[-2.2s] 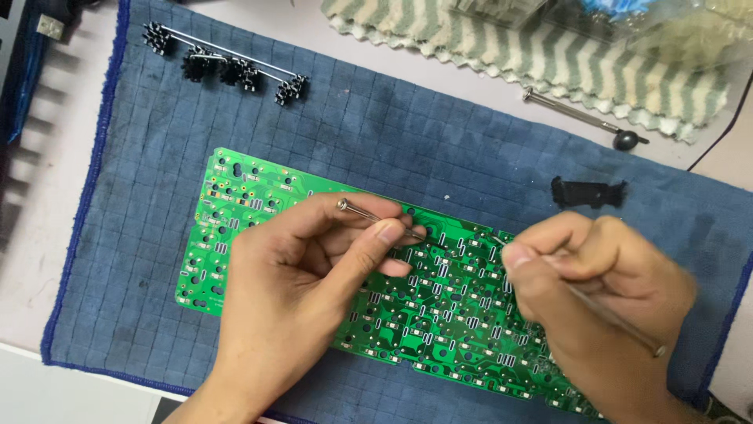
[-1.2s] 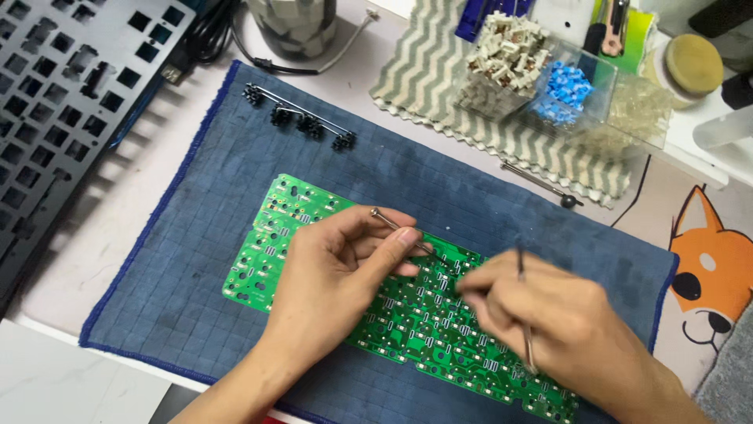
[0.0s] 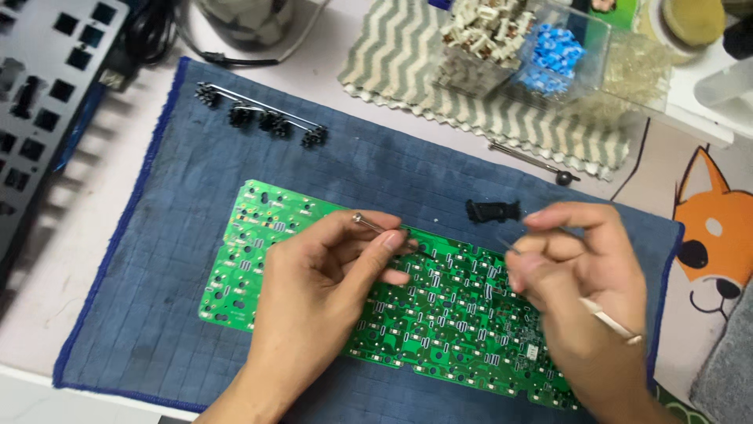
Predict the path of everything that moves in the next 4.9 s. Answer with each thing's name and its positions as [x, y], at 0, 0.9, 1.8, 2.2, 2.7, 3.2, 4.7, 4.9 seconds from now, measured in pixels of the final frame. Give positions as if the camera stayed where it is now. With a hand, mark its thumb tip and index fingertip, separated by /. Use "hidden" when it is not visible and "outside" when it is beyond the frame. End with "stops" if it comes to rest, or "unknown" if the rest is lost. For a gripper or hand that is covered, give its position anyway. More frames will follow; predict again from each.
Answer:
long silver precision screwdriver: [569, 290] [515, 311] [488, 305] [487, 308] [484, 314] [484, 315] [484, 314] [483, 307]
right hand: [526, 261]/[540, 231] [459, 287]/[512, 317] [446, 277]/[490, 296] [444, 280]/[488, 302] [449, 278]/[484, 306] [449, 290]/[487, 304] [451, 299]/[482, 300] [443, 279]/[482, 306]

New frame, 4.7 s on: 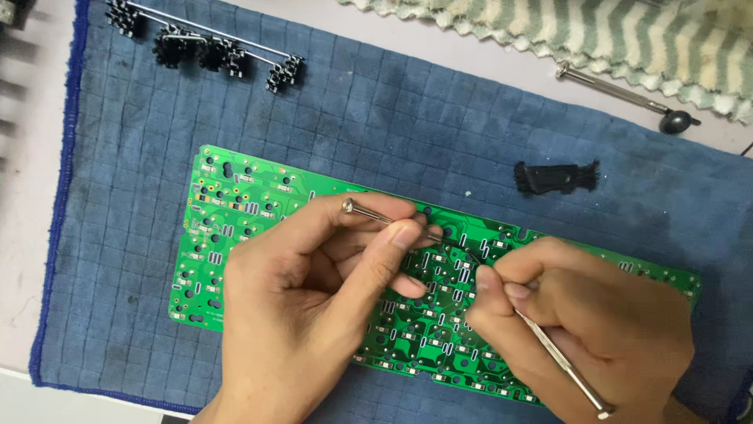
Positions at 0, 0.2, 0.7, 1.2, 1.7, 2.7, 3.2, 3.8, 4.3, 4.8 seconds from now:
small silver precision screwdriver: [398, 224] [398, 225] [397, 223] [396, 224] [398, 224] [397, 222] [396, 226] [397, 239] stops
long silver precision screwdriver: [534, 329] [535, 327] [538, 326] [540, 329] [535, 327] [540, 324] [649, 302] [551, 330] [538, 337] [554, 324]
left hand: [411, 239]/[416, 227] [412, 242]/[415, 233] [412, 241]/[415, 233] [412, 242]/[416, 233] [413, 241]/[416, 232] [412, 238]/[419, 231] [413, 244]/[415, 230] [416, 259]/[420, 249] [416, 261]/[417, 273] [416, 261]/[421, 255]
right hand: [487, 299]/[533, 312] [477, 278]/[534, 328] [484, 272]/[538, 327] [479, 280]/[543, 333] [482, 274]/[532, 327] [479, 273]/[542, 327] [587, 246]/[659, 288] [502, 315]/[552, 352] [480, 307]/[544, 348] [487, 303]/[543, 324]

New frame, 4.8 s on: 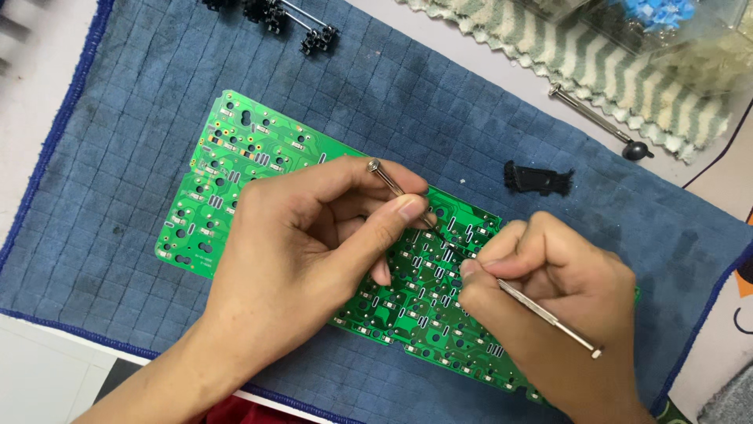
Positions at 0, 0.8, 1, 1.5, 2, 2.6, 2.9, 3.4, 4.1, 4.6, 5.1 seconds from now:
small silver precision screwdriver: [405, 198] [405, 196] [404, 196] [407, 193] [409, 193] [406, 194] [407, 194] [407, 193] [414, 184] [394, 182] [388, 184]
long silver precision screwdriver: [522, 298] [520, 298] [519, 298] [521, 299] [538, 305] [524, 305] [525, 305] [523, 308] [651, 244] [684, 233] [529, 288]
small black brush: [538, 180] [538, 180] [538, 180] [538, 180] [538, 180] [538, 180] [538, 180] [538, 180] [538, 180] [559, 179] [500, 215]
left hand: [420, 214]/[422, 213] [417, 211]/[406, 230] [416, 212]/[406, 228] [422, 211]/[423, 202] [421, 209]/[425, 199] [420, 213]/[422, 201] [421, 212]/[424, 200] [420, 210]/[423, 205] [429, 202]/[433, 199] [396, 178]/[418, 196] [400, 183]/[418, 198]
right hand: [465, 278]/[513, 296] [469, 278]/[536, 311] [464, 274]/[528, 310] [467, 267]/[531, 306] [484, 280]/[554, 318] [467, 273]/[526, 313] [470, 274]/[533, 315] [470, 277]/[534, 315] [617, 214]/[644, 242] [570, 215]/[650, 284] [492, 269]/[524, 309]

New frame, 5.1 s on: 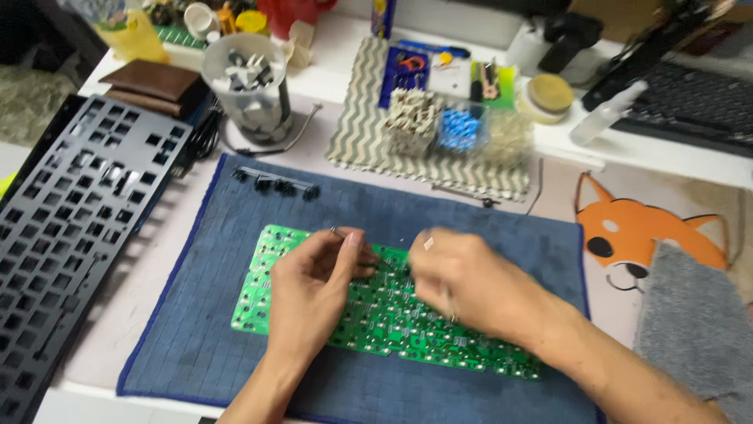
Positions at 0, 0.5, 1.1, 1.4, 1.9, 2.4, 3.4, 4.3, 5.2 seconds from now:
long silver precision screwdriver: [440, 280] [433, 277] [504, 251] [505, 267] [472, 243] [443, 289] [422, 292] [422, 295] [426, 300]
small black brush: [426, 259] [405, 288] [433, 245] stops
right hand: [421, 279]/[440, 290] [428, 292]/[442, 304] [448, 262]/[487, 273] [522, 220]/[458, 257] [444, 244]/[452, 255] [411, 287]/[432, 289] [408, 272]/[423, 291] [405, 275]/[426, 297] [408, 282]/[433, 301]

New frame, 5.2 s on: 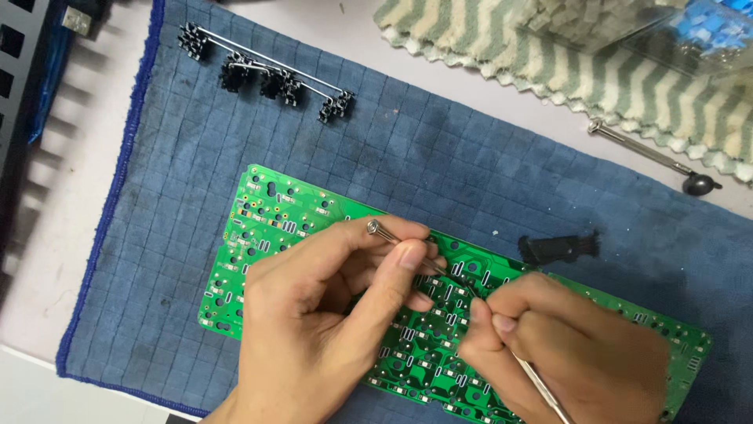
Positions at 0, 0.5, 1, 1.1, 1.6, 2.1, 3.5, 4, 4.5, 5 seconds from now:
small silver precision screwdriver: [409, 250] [407, 251] [406, 253] [407, 251] [407, 251] [406, 251] [402, 258] [375, 251] [379, 249] [410, 270]
long silver precision screwdriver: [518, 357] [518, 358] [519, 359] [517, 359] [520, 361] [523, 363] [718, 335] [568, 316] [724, 301] [649, 353]
small black brush: [559, 249] [559, 249] [559, 249] [559, 249] [559, 249] [559, 249] [576, 277] [511, 251] [551, 199] [551, 199]
left hand: [418, 259]/[427, 246] [419, 262]/[423, 256] [417, 265]/[423, 257] [416, 263]/[423, 259] [416, 262]/[424, 254] [415, 262]/[421, 254] [410, 262]/[423, 255] [375, 256]/[404, 244] [381, 262]/[399, 223] [410, 285]/[423, 257]
right hand: [490, 303]/[533, 369] [491, 308]/[517, 367] [484, 311]/[520, 361] [479, 311]/[509, 356] [480, 307]/[514, 364] [487, 310]/[512, 355] [562, 299]/[654, 377] [499, 284]/[550, 331] [580, 238]/[675, 334] outside/[613, 303]

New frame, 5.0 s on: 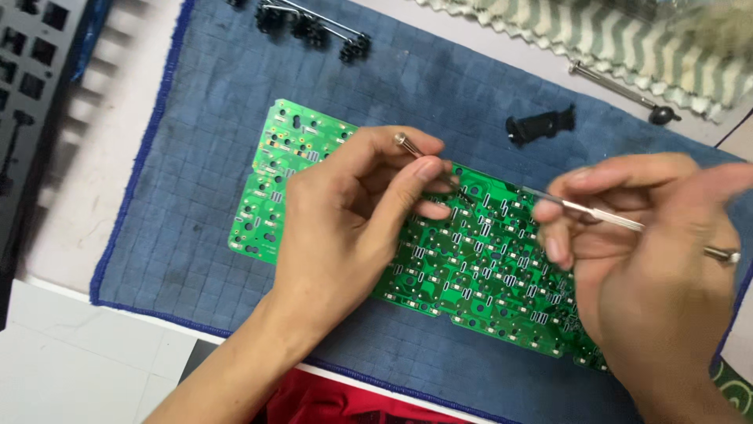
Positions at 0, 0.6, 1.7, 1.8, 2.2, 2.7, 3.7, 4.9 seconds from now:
long silver precision screwdriver: [624, 221] [543, 240] [518, 268] [516, 269] [517, 270] [520, 272] [521, 271] [514, 271]
left hand: [431, 172]/[439, 156] [435, 161]/[439, 147] stops
right hand: [742, 178]/[594, 198] [503, 232]/[547, 236] [479, 230]/[521, 265] [482, 228]/[519, 269] [481, 230]/[521, 269] [483, 230]/[527, 276] [484, 236]/[527, 270] [486, 224]/[519, 277]

